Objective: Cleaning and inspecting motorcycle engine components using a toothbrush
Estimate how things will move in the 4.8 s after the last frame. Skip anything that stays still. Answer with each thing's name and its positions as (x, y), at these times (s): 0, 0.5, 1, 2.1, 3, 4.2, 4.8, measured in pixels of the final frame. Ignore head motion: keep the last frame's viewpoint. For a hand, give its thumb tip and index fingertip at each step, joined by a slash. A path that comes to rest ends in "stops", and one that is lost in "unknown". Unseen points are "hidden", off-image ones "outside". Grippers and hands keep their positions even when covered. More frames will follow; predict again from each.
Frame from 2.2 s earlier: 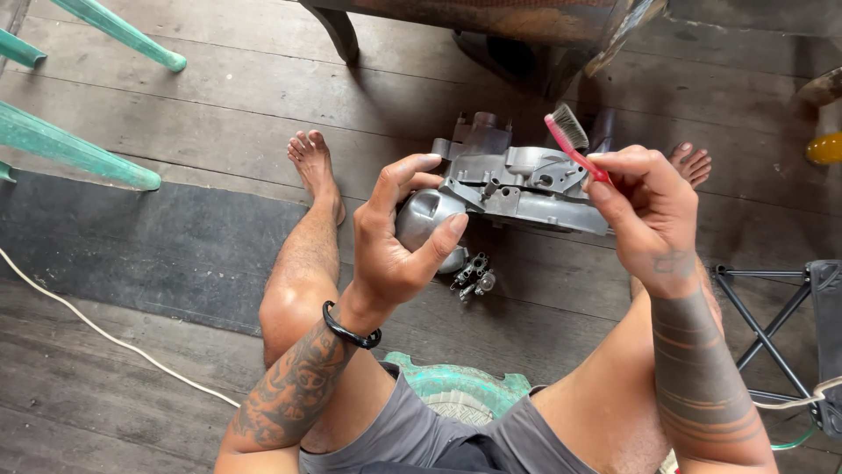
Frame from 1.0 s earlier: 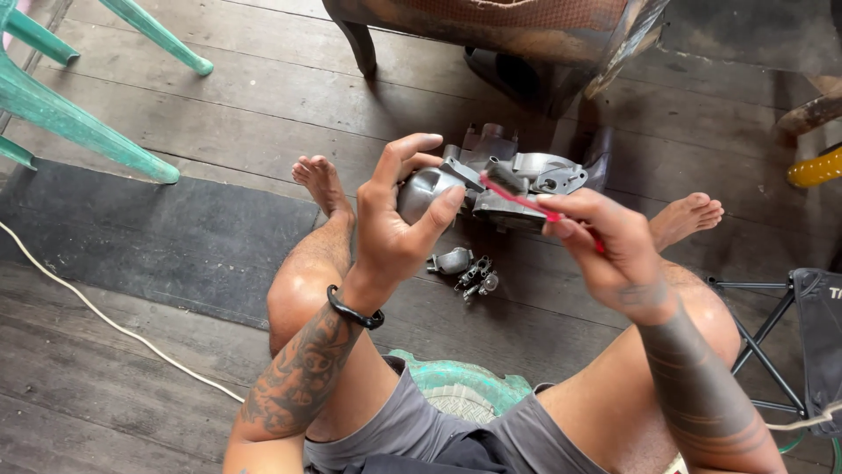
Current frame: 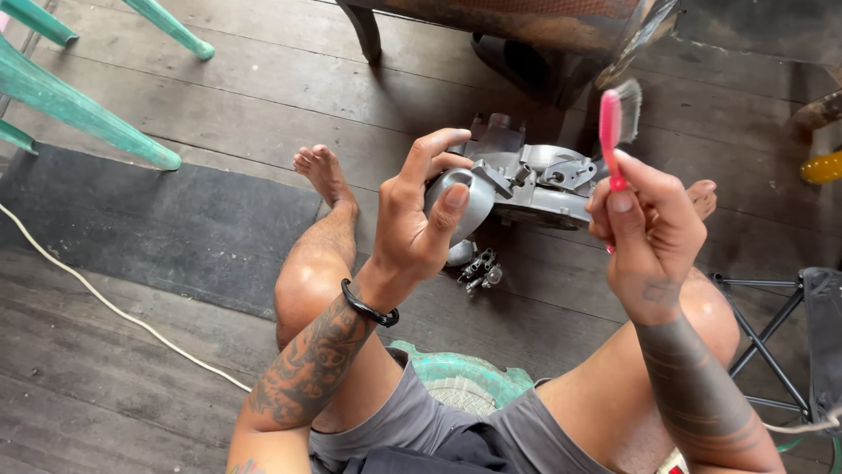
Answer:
pink toothbrush: (613, 165) (554, 220) (567, 199) (537, 228) (593, 167) (525, 295) (505, 395)
silver domed carburetor top with linkage: (463, 200) (462, 204) (469, 226) (473, 255) (469, 237) (480, 249) (457, 370)
left hand: (461, 188)/(465, 138) (464, 191)/(463, 141) (459, 190)/(490, 157) (473, 260)/(488, 202) (465, 178)/(492, 188) (507, 241)/(504, 228) (473, 375)/(469, 337)
right hand: (594, 207)/(579, 175) (629, 220)/(621, 194) (571, 208)/(568, 190) (548, 227)/(528, 228) (585, 177)/(574, 170) (530, 304)/(519, 285) (514, 413)/(503, 406)

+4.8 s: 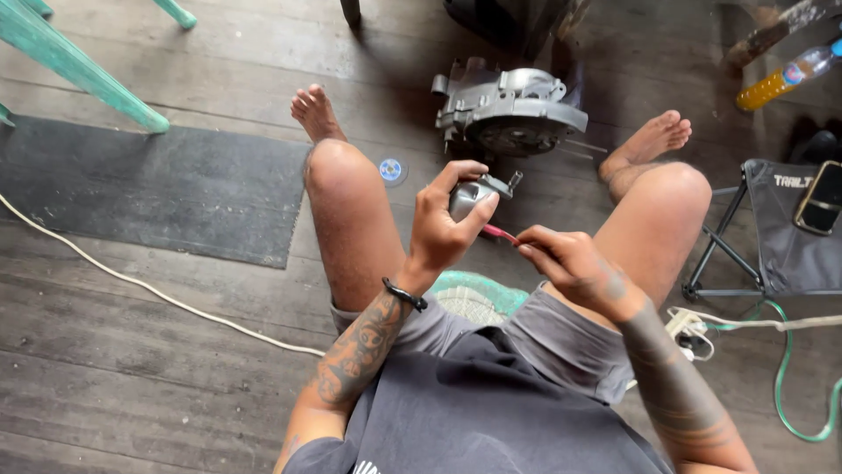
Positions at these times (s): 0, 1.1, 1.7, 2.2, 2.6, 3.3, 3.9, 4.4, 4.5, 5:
pink toothbrush: (514, 240) (489, 294) (499, 292) (519, 281) (563, 247) (526, 192) (515, 26) (499, 25) (505, 24) (499, 36)
silver domed carburetor top with linkage: (475, 199) (432, 246) (455, 253) (459, 235) (500, 226) (456, 247) (442, 76) (446, 16) outside (474, 0)
left hand: (490, 196)/(483, 169) (430, 231)/(443, 214) (434, 221)/(449, 205) (428, 214)/(439, 188) (483, 191)/(501, 180) (436, 217)/(451, 209) (431, 22)/(453, 34) outside outside outside
right hand: (523, 251)/(513, 251) (494, 299)/(498, 297) (506, 302)/(502, 295) (522, 289)/(519, 284) (567, 248)/(563, 240) (521, 199)/(520, 192) (511, 27)/(511, 23) (503, 27)/(500, 26) (506, 27)/(499, 31) (500, 36)/(489, 52)

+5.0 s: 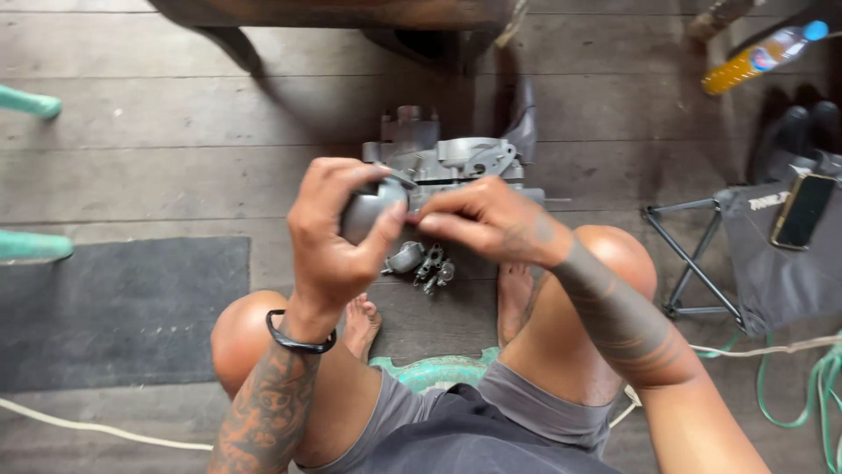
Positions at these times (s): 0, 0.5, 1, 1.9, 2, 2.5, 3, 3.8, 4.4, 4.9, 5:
pink toothbrush: (418, 217) (397, 239) (405, 231) (444, 166) (413, 208) (436, 162) (426, 176) (438, 209) (443, 196) (439, 226) (439, 232)
silver domed carburetor top with linkage: (374, 211) (336, 230) (341, 245) (349, 251) (348, 252) (349, 255) (362, 250) (364, 250) (346, 260) (350, 263) (355, 264)
left hand: (400, 198)/(385, 172) (357, 215)/(346, 195) (357, 222)/(347, 199) (325, 227)/(336, 217) (327, 231)/(340, 223) (320, 229)/(354, 225) (349, 259)/(349, 216) (354, 268)/(345, 207) (370, 280)/(335, 215) (374, 289)/(348, 221) (376, 292)/(356, 222)
right hand: (419, 224)/(410, 233) (406, 243)/(396, 249) (414, 222)/(404, 211) (444, 169)/(455, 165) (422, 193)/(435, 187) (438, 160)/(451, 161) (428, 178)/(439, 182) (442, 198)/(446, 194) (451, 187)/(461, 191) (446, 214)/(452, 199) (444, 220)/(449, 204)

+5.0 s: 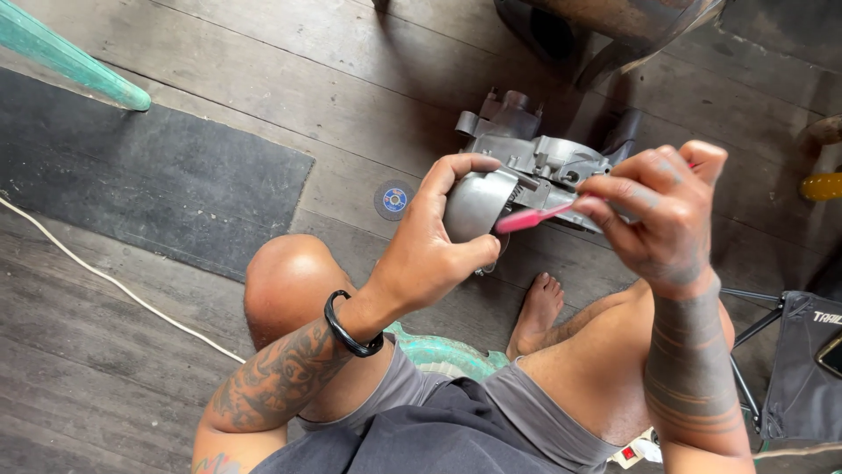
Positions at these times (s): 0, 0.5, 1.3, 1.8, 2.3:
pink toothbrush: (559, 211) (557, 228) (542, 233) (513, 205) (524, 195)
silver domed carburetor top with linkage: (479, 208) (490, 218) (435, 165) (442, 171) (463, 166)
left hand: (489, 242)/(496, 168) (499, 255)/(508, 182) (443, 180)/(411, 98) (479, 203)/(413, 122) (492, 181)/(438, 119)
right hand: (574, 200)/(579, 188) (574, 213)/(585, 204) (559, 248)/(537, 248) (538, 240)/(524, 206) (544, 229)/(532, 194)

